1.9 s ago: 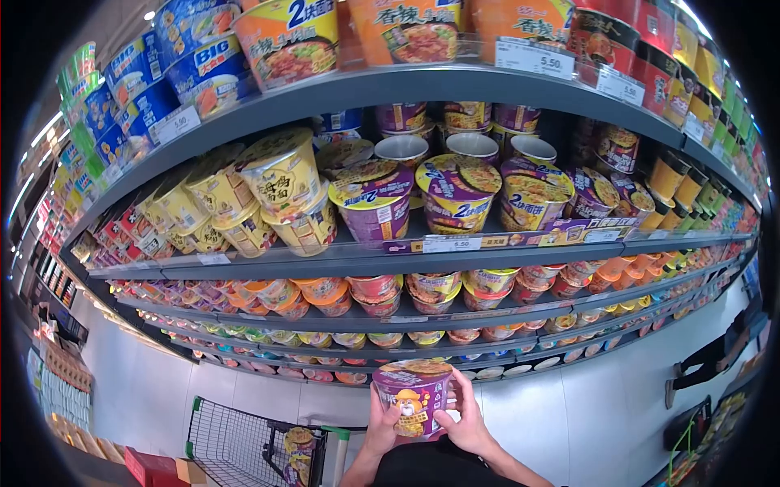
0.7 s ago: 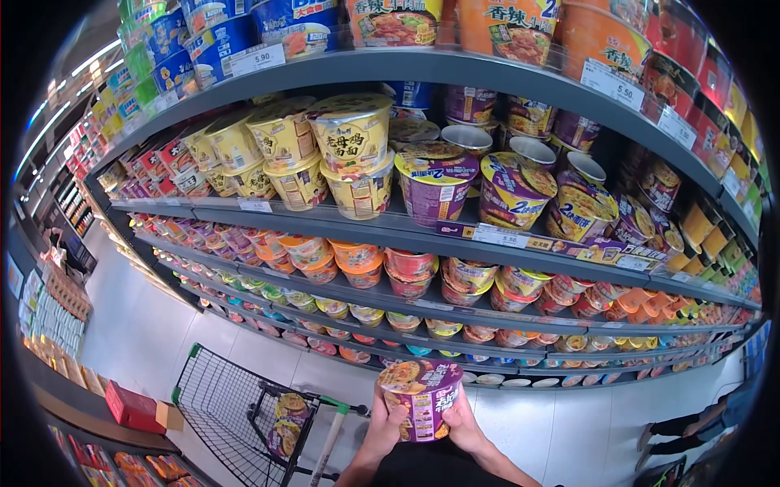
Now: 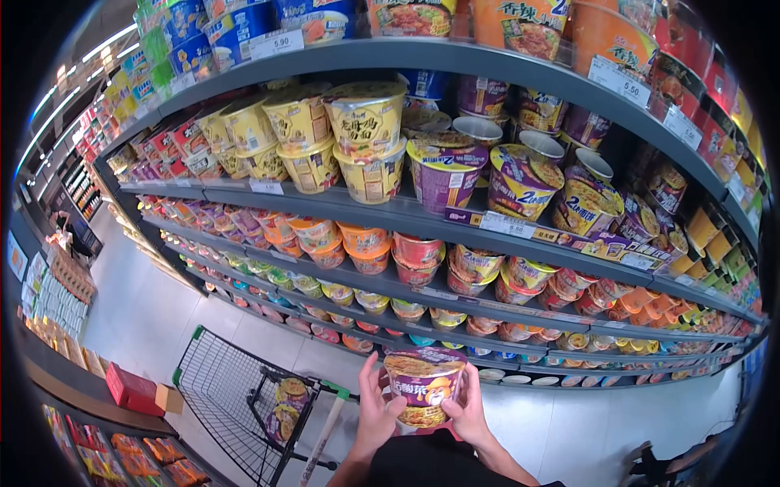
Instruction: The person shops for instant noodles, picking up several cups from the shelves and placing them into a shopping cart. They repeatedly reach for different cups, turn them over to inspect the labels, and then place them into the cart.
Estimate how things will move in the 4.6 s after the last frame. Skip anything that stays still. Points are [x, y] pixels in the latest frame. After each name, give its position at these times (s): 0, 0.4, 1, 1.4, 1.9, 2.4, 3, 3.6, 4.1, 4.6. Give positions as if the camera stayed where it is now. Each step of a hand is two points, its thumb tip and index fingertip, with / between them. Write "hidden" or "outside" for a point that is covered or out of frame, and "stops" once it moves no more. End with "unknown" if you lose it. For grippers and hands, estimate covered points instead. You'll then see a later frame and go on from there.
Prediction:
purple noodle cup: [424, 390] [418, 398] [382, 420] [295, 422] [293, 392] [300, 393] [293, 387] stops
yellow and purple noodle cup: [446, 173] [446, 173] [446, 173] [446, 173] [446, 173] [446, 173] [446, 173] [446, 161] [431, 280] [415, 384]
left hand: [409, 397]/[374, 355] [397, 412]/[371, 367] [342, 453]/[322, 403] [265, 435]/[240, 411] [292, 394]/[263, 386] [297, 391]/[278, 381] [295, 386]/[284, 378] [297, 410]/[284, 401] [319, 387]/[307, 370] [394, 383]/[395, 347]
right hand: [435, 401]/[455, 358] [435, 410]/[437, 371] [358, 446]/[346, 398] [299, 447]/[287, 409] [319, 423]/[327, 388] [352, 410]/[365, 375] [451, 215]/[487, 172] [438, 183]/[477, 149] [461, 298]/[487, 240] [452, 376]/[455, 347]

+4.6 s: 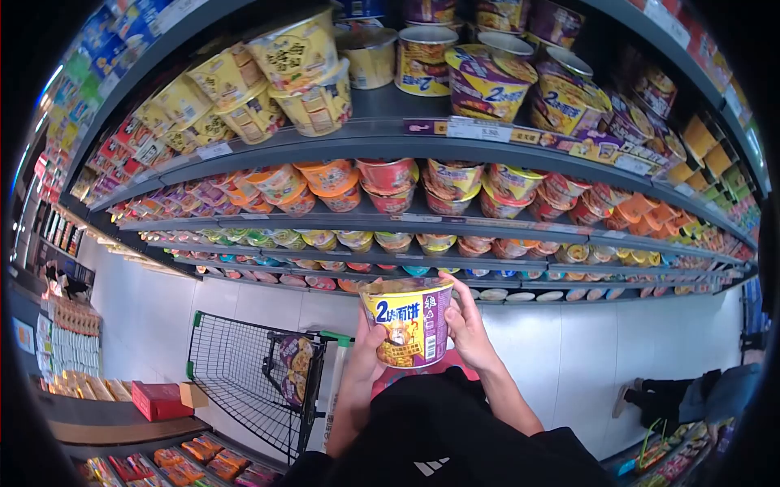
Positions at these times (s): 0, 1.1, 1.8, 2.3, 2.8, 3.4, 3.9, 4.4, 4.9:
yellow and purple noodle cup: [408, 321] [484, 288] [484, 281] [503, 275] [458, 287] [400, 301] [324, 329] [279, 346] [274, 358]
left hand: [382, 327]/[379, 285] [465, 301]/[419, 272] [493, 290]/[426, 269] [496, 288]/[436, 257] [467, 298]/[401, 269] [387, 321]/[331, 289] [323, 340]/[286, 308] [293, 353]/[253, 322] [287, 368]/[253, 330]
right hand: [444, 308]/[443, 274] [516, 295]/[501, 262] [504, 300]/[504, 250] [536, 275]/[507, 251] [491, 288]/[481, 256] [430, 304]/[423, 268] [371, 323]/[370, 289] [311, 358]/[325, 300] [317, 353]/[323, 315]

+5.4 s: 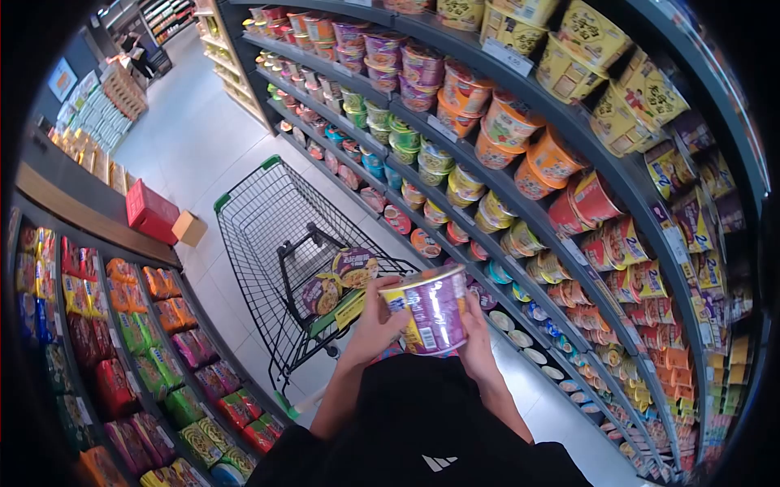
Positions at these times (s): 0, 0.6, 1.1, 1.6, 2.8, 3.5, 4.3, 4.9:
yellow and purple noodle cup: [425, 312] [311, 287] [320, 290] [331, 292] stops
yellow and purple noodle cup: [691, 222] [691, 222] [691, 222] [691, 222] [716, 220] [561, 307] [589, 313] [602, 316]
left hand: [409, 314]/[391, 278] [320, 299]/[290, 274] [321, 309]/[304, 286] [336, 294]/[322, 278] [456, 291]/[450, 271] [576, 302]/[564, 270] [616, 321]/[596, 279] [626, 328]/[608, 283]
right hand: [459, 315]/[458, 284] [427, 320]/[432, 289] [443, 311]/[448, 286] [489, 305]/[495, 281] [708, 243]/[739, 254] [603, 314]/[612, 287] [607, 330]/[633, 308] [621, 332]/[640, 306]

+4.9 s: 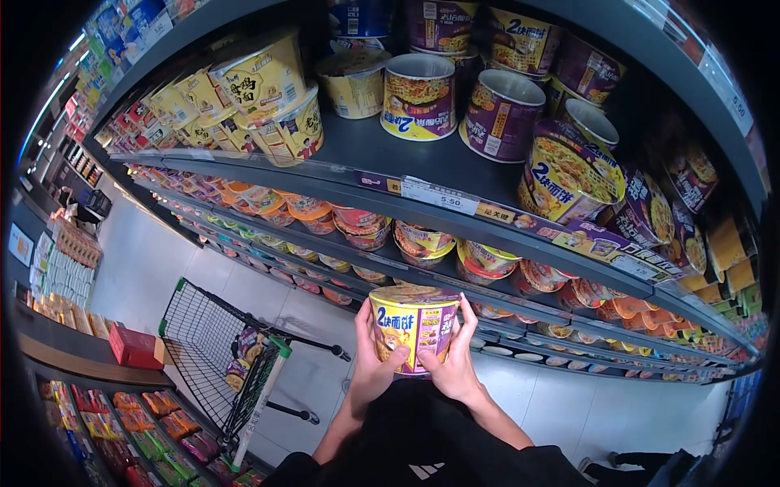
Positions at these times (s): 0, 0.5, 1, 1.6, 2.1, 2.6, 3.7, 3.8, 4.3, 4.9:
yellow and purple noodle cup: [414, 329] [409, 338] [335, 348] [293, 361] [276, 369] [266, 377] [261, 378] [261, 376] [267, 372] [263, 382]
left hand: [408, 346]/[373, 298] [388, 352]/[378, 305] [329, 366]/[303, 326] [281, 379]/[259, 337] [260, 383]/[247, 346] [251, 391]/[240, 356] [252, 389]/[237, 353] [251, 387]/[236, 352] [259, 383]/[247, 348] [242, 387]/[236, 347]
right hand: [414, 351]/[462, 296] [425, 358]/[454, 298] [334, 366]/[365, 313] [289, 378]/[316, 335] [271, 383]/[298, 345] [267, 392]/[288, 353] [262, 389]/[283, 352] [263, 388]/[284, 351] [270, 381]/[293, 348] [269, 392]/[283, 352]

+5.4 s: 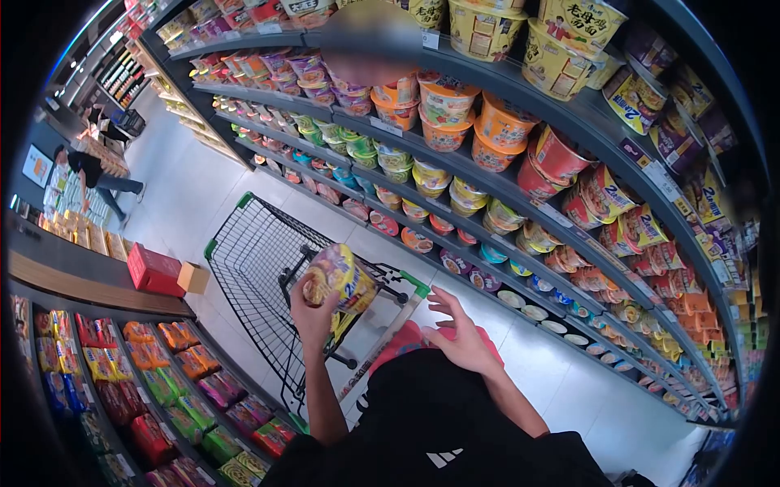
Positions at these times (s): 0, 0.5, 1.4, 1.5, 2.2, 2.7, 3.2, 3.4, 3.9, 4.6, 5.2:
yellow and purple noodle cup: [703, 195] [703, 195] [703, 195] [703, 195] [715, 208] [594, 328] [623, 336] [631, 337] [669, 308] [720, 188] [711, 193]
left hand: [337, 294]/[314, 278] [356, 302]/[321, 277] [368, 296]/[364, 290] [373, 298]/[369, 291] [427, 319]/[425, 310] [600, 342]/[583, 303] [634, 356]/[621, 314] [641, 361]/[626, 311] [640, 351]/[618, 302] [591, 335]/[573, 303] [532, 316]/[522, 292]
right hand: [424, 332]/[435, 288] [450, 331]/[463, 298] [716, 248]/[737, 243] [717, 229]/[741, 228] [723, 251]/[748, 241] [626, 348]/[634, 311] [650, 354]/[649, 322] [660, 354]/[656, 323] [693, 347]/[701, 313] [730, 208]/[754, 204] [716, 202]/[738, 195]

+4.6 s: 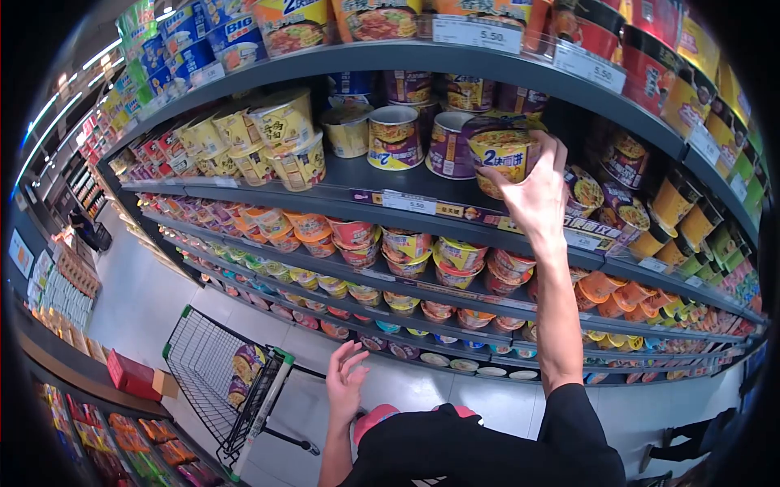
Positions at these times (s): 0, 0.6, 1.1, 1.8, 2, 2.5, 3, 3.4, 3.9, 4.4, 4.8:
yellow and purple noodle cup: [249, 362] [249, 362] [249, 362] [249, 358] [249, 357] [230, 351] [303, 347] [324, 260] [419, 142] [437, 160] [433, 160]
yellow and purple noodle cup: [505, 156] [503, 168] [501, 179] stops
left hand: [361, 365]/[350, 342] [316, 358]/[313, 342] [261, 366]/[262, 358] [269, 364]/[238, 348] [265, 364]/[235, 348] [241, 368]/[212, 338] [295, 374]/[277, 318] [322, 300]/[292, 233] [436, 172]/[395, 127] [451, 180]/[408, 130] [381, 211]/[358, 175]
right hand: [491, 169]/[534, 131] [482, 176]/[515, 144] [489, 190]/[517, 166] [354, 337]/[364, 320] [323, 356]/[333, 335] [273, 383]/[276, 347] [307, 386]/[334, 332] [383, 369]/[418, 327] [455, 385]/[479, 358] [489, 378]/[502, 354] [459, 376]/[466, 354]

